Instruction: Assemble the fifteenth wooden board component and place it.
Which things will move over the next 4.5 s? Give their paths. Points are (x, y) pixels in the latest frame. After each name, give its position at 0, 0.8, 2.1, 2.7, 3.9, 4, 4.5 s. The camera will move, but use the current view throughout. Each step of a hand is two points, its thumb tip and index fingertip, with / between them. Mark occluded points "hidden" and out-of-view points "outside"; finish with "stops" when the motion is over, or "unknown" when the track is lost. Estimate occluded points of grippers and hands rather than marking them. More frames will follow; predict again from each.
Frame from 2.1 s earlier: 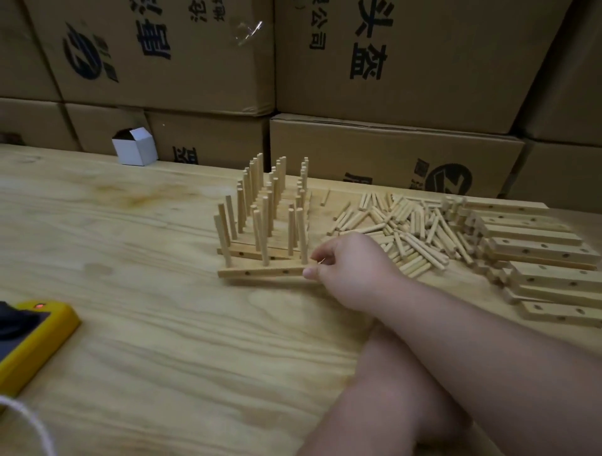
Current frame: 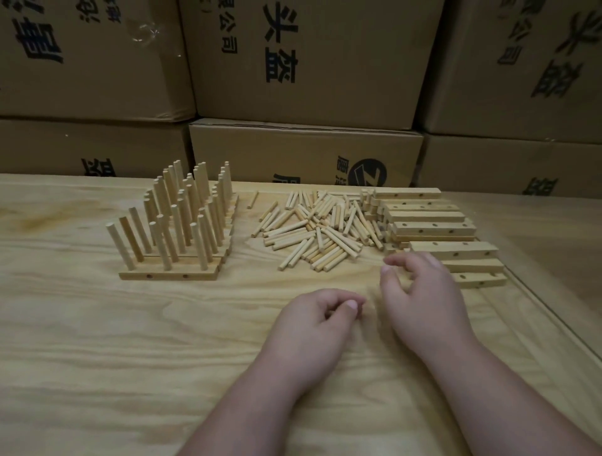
wooden bar with drilled holes: hidden (356, 282) (285, 272) (282, 274) (282, 273) (283, 273) (287, 284)
small bunch of wooden dowels: hidden hidden hidden (326, 258) (341, 275) (342, 275) (373, 288)

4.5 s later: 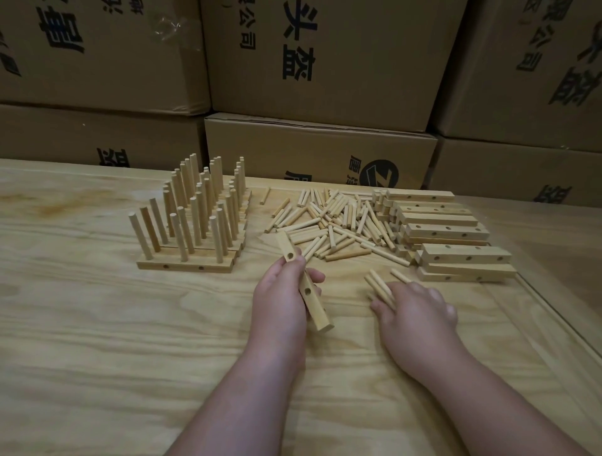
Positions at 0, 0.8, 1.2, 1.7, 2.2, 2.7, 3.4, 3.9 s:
wooden bar with drilled holes: (304, 280) (325, 297) (335, 306) (345, 317) (346, 320) (345, 319) (309, 304) (319, 323)
small bunch of wooden dowels: (386, 288) (376, 263) (385, 261) (403, 254) (407, 260) (408, 255) (441, 267) (387, 279)
left hand: (299, 257)/(313, 252) (323, 261)/(327, 246) (343, 269)/(349, 251) (368, 290)/(369, 263) (367, 293)/(368, 264) (363, 291)/(368, 261) (316, 273)/(324, 249) (328, 254)/(344, 288)
right hand: (372, 295)/(376, 290) (370, 274)/(359, 264) (378, 270)/(370, 261) (399, 258)/(393, 248) (404, 261)/(397, 265) (403, 253)/(396, 263) (417, 241)/(390, 251) (362, 279)/(363, 287)

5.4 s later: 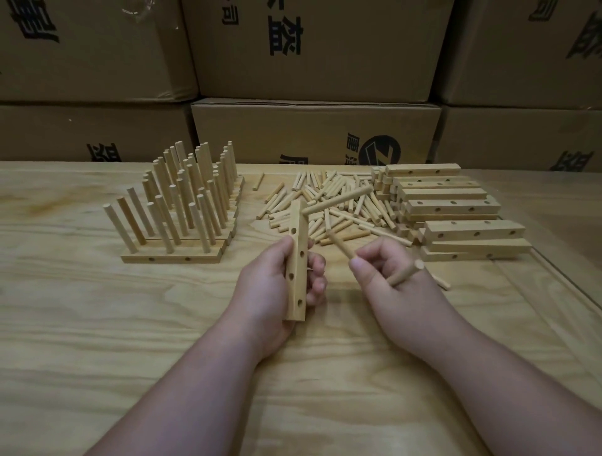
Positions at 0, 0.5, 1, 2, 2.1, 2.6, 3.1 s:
wooden bar with drilled holes: (297, 260) (306, 262) (310, 268) (309, 268) (309, 269) (311, 268) (279, 253)
small bunch of wooden dowels: (384, 268) (374, 274) (368, 274) (359, 277) (364, 275) (372, 272) (357, 255)
left hand: (290, 236)/(316, 244) (298, 237)/(323, 247) (305, 241)/(325, 253) (305, 240)/(333, 252) (306, 241)/(333, 254) (309, 241)/(333, 252) (262, 224)/(293, 218)
right hand: (349, 260)/(352, 266) (341, 269)/(338, 262) (343, 267)/(335, 254) (342, 266)/(330, 265) (345, 268)/(329, 267) (345, 266)/(330, 269) (357, 255)/(359, 257)

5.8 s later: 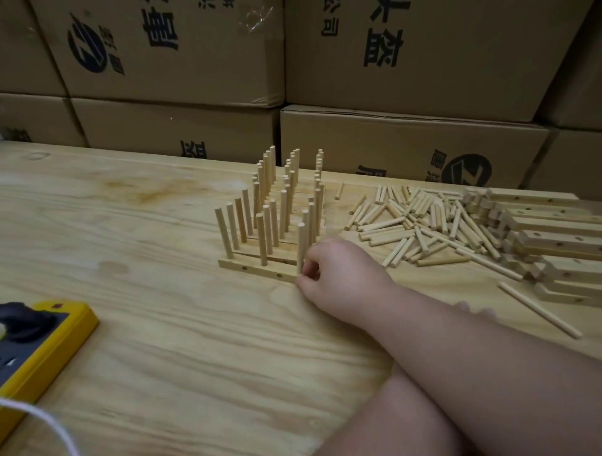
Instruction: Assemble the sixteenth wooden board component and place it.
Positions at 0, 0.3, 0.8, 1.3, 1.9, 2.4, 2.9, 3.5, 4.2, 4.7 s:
wooden bar with drilled holes: (578, 270) (578, 270) (578, 270) (578, 270) (574, 271) (419, 274) (386, 287) stops
wooden dowel: (539, 309) (539, 309) (539, 309) (539, 309) (539, 309) (513, 308) (489, 307) (462, 285) (458, 286) (455, 289)
darker wooden dowel: (443, 260) (443, 260) (443, 260) (443, 260) (443, 260) (443, 260) (443, 260) (444, 278) (436, 277) (438, 275)
right hand: (296, 274)/(307, 281) (297, 265)/(307, 274) (407, 359)/(401, 373) (531, 296)/(531, 299) (600, 287)/(592, 271) (533, 275)/(509, 268) (489, 303)/(482, 300) (455, 280)/(450, 249) (450, 279)/(456, 253) (448, 280)/(445, 263)

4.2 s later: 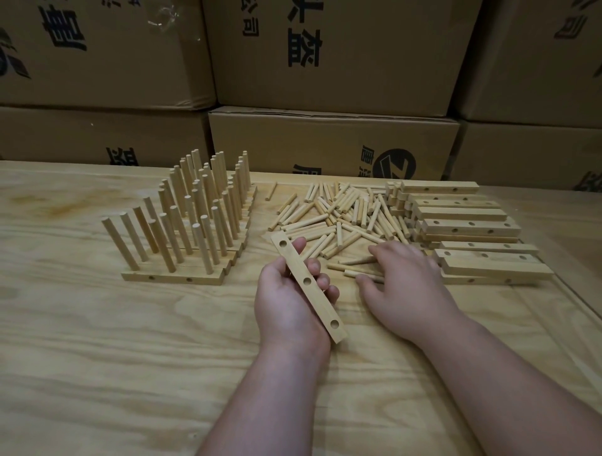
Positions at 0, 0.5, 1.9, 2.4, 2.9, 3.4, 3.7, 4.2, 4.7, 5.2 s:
wooden bar with drilled holes: (309, 286) (312, 285) (353, 293) (351, 296) (363, 308) (357, 318) (360, 321) (362, 324) (367, 326) (369, 326)
wooden dowel: (369, 276) (366, 280) (398, 261) (401, 253) (418, 254) (415, 260) (411, 261) (412, 262) (414, 264) (416, 265)
left hand: (294, 259)/(310, 240) (297, 257)/(311, 239) (350, 252)/(378, 251) (353, 254)/(366, 255) (376, 255)/(381, 262) (370, 250)/(377, 273) (368, 254)/(385, 276) (371, 259)/(395, 277) (378, 261)/(399, 279) (380, 261)/(400, 280)
right hand: (357, 271)/(367, 245) (356, 272)/(357, 256) (403, 265)/(384, 265) (392, 258)/(387, 246) (405, 252)/(400, 259) (400, 254)/(398, 265) (396, 255)/(393, 264) (400, 256)/(395, 266) stops

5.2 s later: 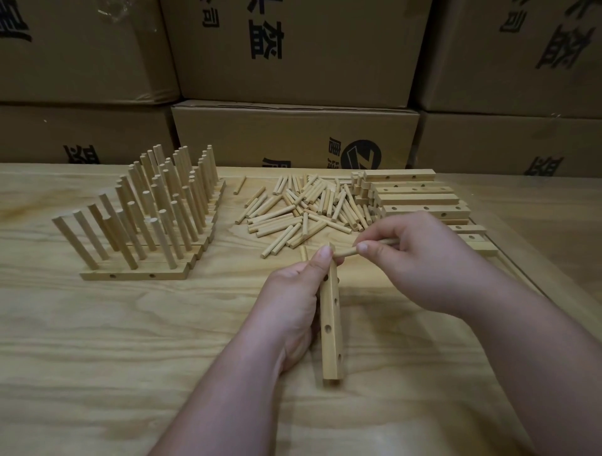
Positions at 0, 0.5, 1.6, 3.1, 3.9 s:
wooden bar with drilled holes: (330, 309) (325, 304) (303, 283) (297, 289) (310, 295)
wooden dowel: (368, 247) (361, 242) (328, 214) (316, 223) (337, 231)
darker wooden dowel: hidden hidden (378, 220) (334, 272) (347, 276)
left hand: (333, 246)/(354, 262) (319, 239)/(345, 256) (285, 222)/(317, 231) (270, 232)/(305, 246) (290, 230)/(319, 249)
right hand: (354, 240)/(349, 246) (348, 220)/(348, 226) (415, 190)/(396, 204) (317, 270)/(315, 282) (327, 276)/(323, 275)

